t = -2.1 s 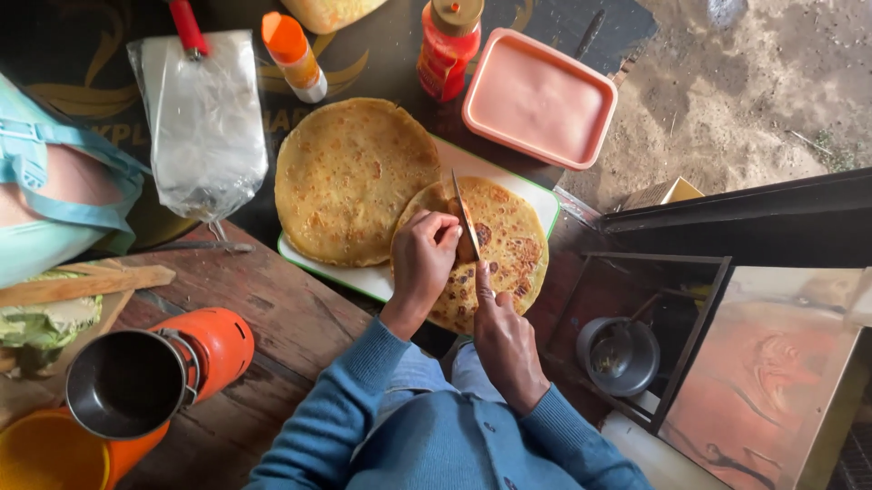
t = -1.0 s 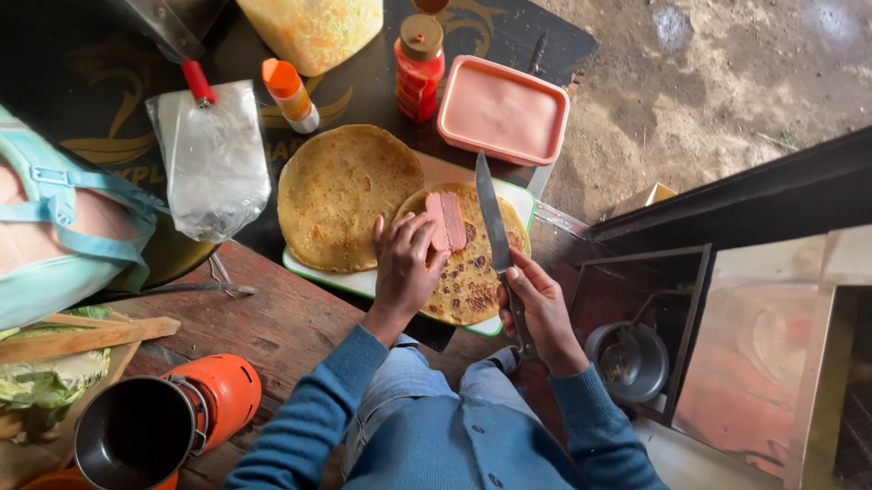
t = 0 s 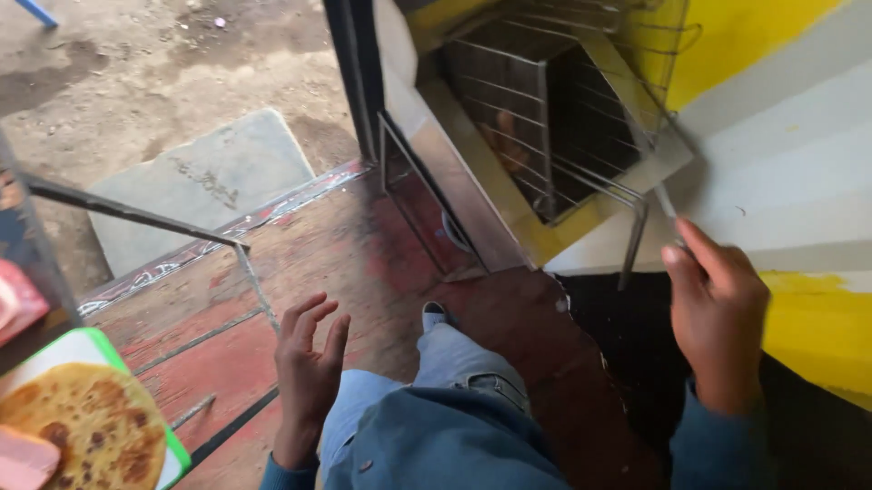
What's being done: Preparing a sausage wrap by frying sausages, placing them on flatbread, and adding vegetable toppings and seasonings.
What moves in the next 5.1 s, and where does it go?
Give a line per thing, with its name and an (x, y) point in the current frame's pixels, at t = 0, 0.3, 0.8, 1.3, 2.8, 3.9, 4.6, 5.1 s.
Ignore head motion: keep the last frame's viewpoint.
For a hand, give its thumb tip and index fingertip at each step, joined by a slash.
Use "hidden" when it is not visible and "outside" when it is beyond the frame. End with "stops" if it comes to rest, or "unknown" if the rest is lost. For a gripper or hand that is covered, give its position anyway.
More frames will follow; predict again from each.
kitchen knife: (668, 207) (570, 176) (567, 172) (564, 170) (130, 469) (91, 464) (125, 459) (133, 457)
sausage: (508, 139) (508, 139) (508, 139) (508, 139) (73, 473) outside (74, 484) (82, 477)
left hand: (341, 319)/(335, 306) (400, 287)/(391, 274) (381, 282)/(370, 272) (392, 276)/(381, 266) outside outside outside outside
right hand: (669, 250)/(676, 224) (592, 195)/(589, 181) (599, 191)/(587, 174) (589, 187)/(576, 172) (130, 470)/(150, 443) outside/(118, 466) outside/(150, 470) outside/(160, 471)

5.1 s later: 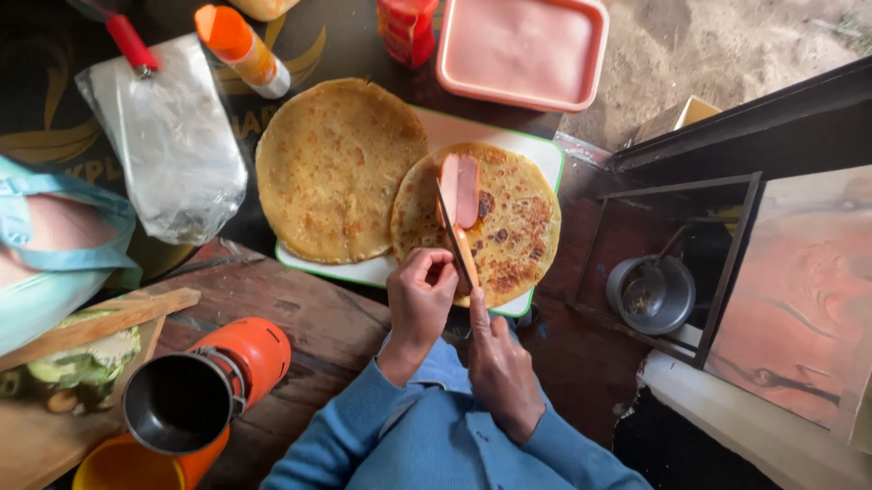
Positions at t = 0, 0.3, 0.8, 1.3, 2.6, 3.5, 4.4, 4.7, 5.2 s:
kitchen knife: (461, 265) (465, 274) (487, 273) (483, 278) (534, 296) (488, 145) (467, 126) stops
left hand: (444, 270)/(449, 266) (432, 264)/(427, 242) (487, 308)/(478, 267) (488, 312)/(472, 268) (486, 304)/(460, 239) (401, 230)/(380, 200) (374, 252)/(363, 209) (424, 238)/(422, 213) (487, 171)/(490, 162)
right hand: (474, 344)/(478, 297) (479, 339)/(482, 298) (498, 344)/(503, 302) (496, 348)/(499, 305) (528, 332)/(547, 284) (528, 178)/(507, 151) (514, 110)/(516, 90) (523, 93)/(518, 104) (452, 113)/(479, 81)

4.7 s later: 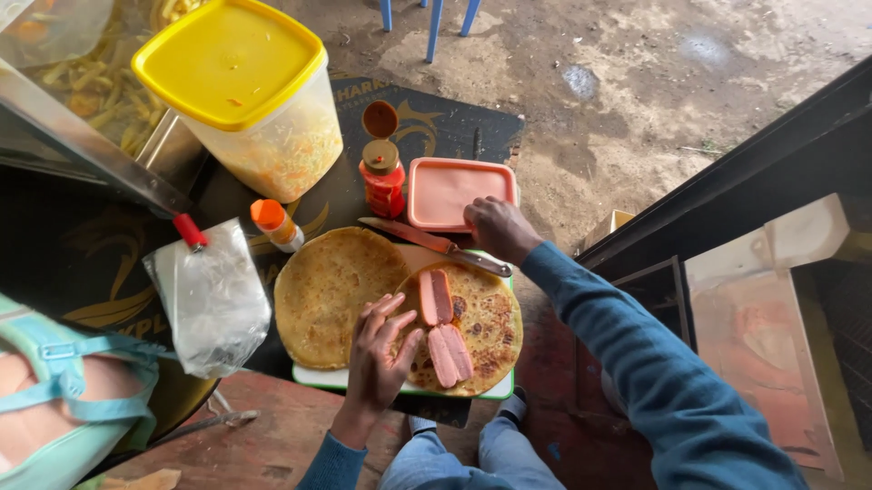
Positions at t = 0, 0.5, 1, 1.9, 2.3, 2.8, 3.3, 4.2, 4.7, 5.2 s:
pink container lid: (462, 193) (462, 193) (462, 193) (461, 198) (465, 196) (538, 102) (487, 146) (476, 160) stops
clear tub of chopped tomato: (461, 204) (461, 204) (461, 204) (462, 208) (464, 209) (462, 203) (465, 214) (460, 301) (441, 318) (356, 374)
metal spoon: hidden hidden hidden hidden hidden (475, 183) (475, 183) (520, 293) (523, 378) (506, 353)
left hand: (417, 331)/(413, 312) (456, 272)/(457, 267) (427, 243)/(420, 227) (408, 233)/(413, 219) (413, 225)/(421, 228) (425, 231)/(423, 238) (459, 248)/(469, 249) (442, 330)/(426, 309) (428, 343)/(412, 328) (340, 410)/(336, 394)
right hand: (475, 221)/(473, 228) (426, 241)/(442, 217) (429, 238)/(447, 216) (416, 232)/(427, 222) (425, 223)/(431, 219) (578, 63)/(570, 78) (461, 139)/(467, 144) (562, 310)/(552, 303) (549, 368)/(531, 372) (538, 354)/(525, 352)

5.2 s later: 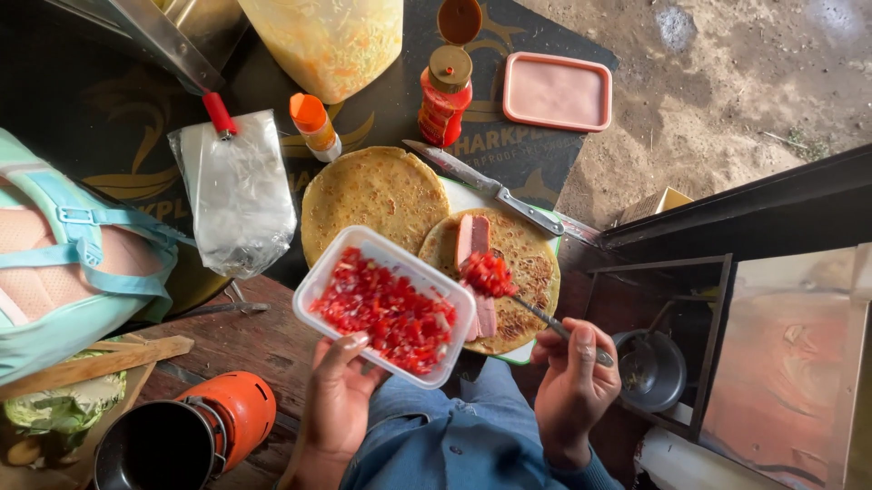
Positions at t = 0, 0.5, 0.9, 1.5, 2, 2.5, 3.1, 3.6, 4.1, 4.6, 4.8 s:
clear tub of chopped tomato: (384, 306) (372, 306) (377, 306) (428, 294) (406, 297) (365, 291) (368, 297) (371, 304) (430, 312) (422, 305) (395, 302)
metal spoon: (542, 317) (504, 277) (506, 307) (495, 376) (534, 339) (516, 326) (508, 342) (520, 356) (495, 345) (504, 337) (541, 302)
left hand: (363, 340)/(358, 320) (348, 340)/(342, 319) (358, 340)/(348, 327) (411, 327)/(395, 311) (389, 329)/(376, 320) (352, 327)/(341, 327) (353, 332)/(342, 328) (356, 341)/(346, 337) (413, 349)/(393, 319) (401, 341)/(382, 324) (380, 340)/(362, 322)
right hand: (584, 330)/(567, 324) (513, 313)/(511, 299) (524, 371)/(521, 358) (519, 394)/(503, 385) (570, 357)/(555, 349) (529, 378)/(526, 363) (518, 377)/(517, 366) (533, 399)/(531, 387) (520, 369)/(506, 358) (539, 349)/(523, 342) (567, 322)/(557, 312)

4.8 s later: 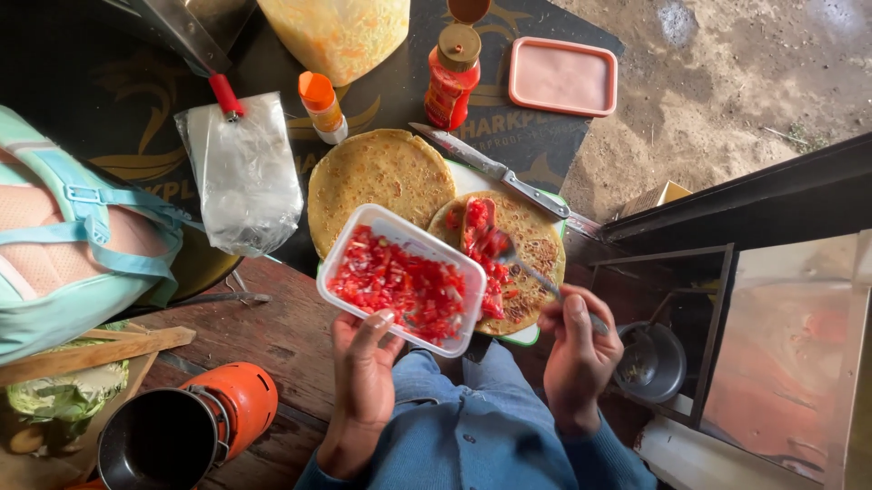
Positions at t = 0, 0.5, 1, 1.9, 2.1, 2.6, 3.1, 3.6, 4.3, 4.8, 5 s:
clear tub of chopped tomato: (401, 279) (388, 281) (525, 189) (532, 131) stops
metal spoon: (545, 283) (511, 263) (564, 237) (573, 125) stops
single clear plastic bag: hidden hidden hidden hidden hidden hidden (253, 171) (268, 185) (243, 187) (192, 221) (285, 261)
left hand: (386, 316)/(367, 301) (374, 319)/(358, 301) (502, 198)/(495, 201) (470, 201)/(461, 194) (377, 258)/(368, 251) (236, 222)/(234, 219) (213, 217)/(210, 217) (243, 256)/(219, 232) (261, 224)/(211, 201) (228, 209)/(202, 195) (221, 219)/(183, 201)
right hand: (571, 300)/(561, 290) (522, 296)/(519, 283) (602, 240)/(595, 233) (552, 224)/(546, 218) (452, 252)/(445, 239) (273, 311)/(260, 302) (273, 207)/(278, 214) (282, 220)/(289, 212) (238, 214)/(248, 217) (203, 274)/(211, 277) (342, 223)/(340, 221)

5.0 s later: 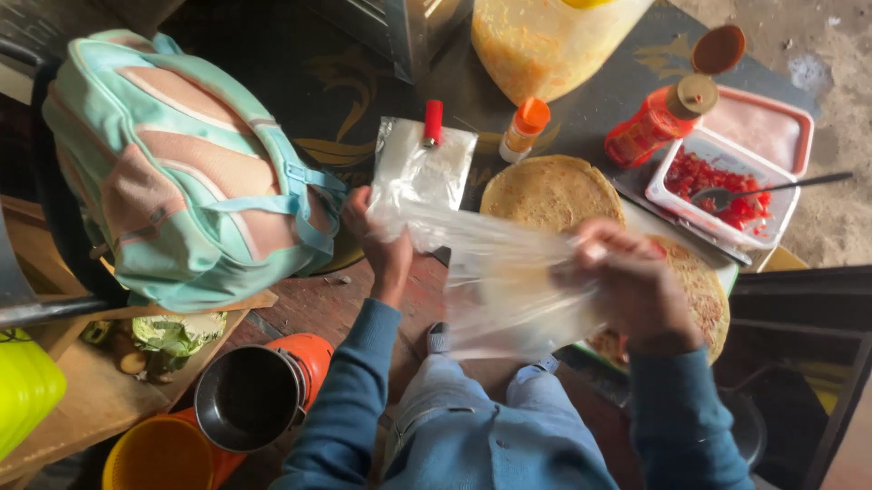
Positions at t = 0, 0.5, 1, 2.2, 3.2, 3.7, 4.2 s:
single clear plastic bag: (504, 279) (678, 333) (713, 340) (678, 315) (663, 337) (647, 357) outside
left hand: (393, 214)/(370, 192) (614, 359)/(587, 284) (628, 340)/(626, 332) (599, 324)/(592, 326) (633, 347)/(615, 365) (625, 332)/(628, 360) outside
right hand: (577, 256)/(567, 252) (744, 278)/(736, 280) (821, 275)/(817, 275) (781, 283)/(773, 280) (782, 333)/(770, 348) (676, 311)/(702, 296) (582, 374)/(552, 356)

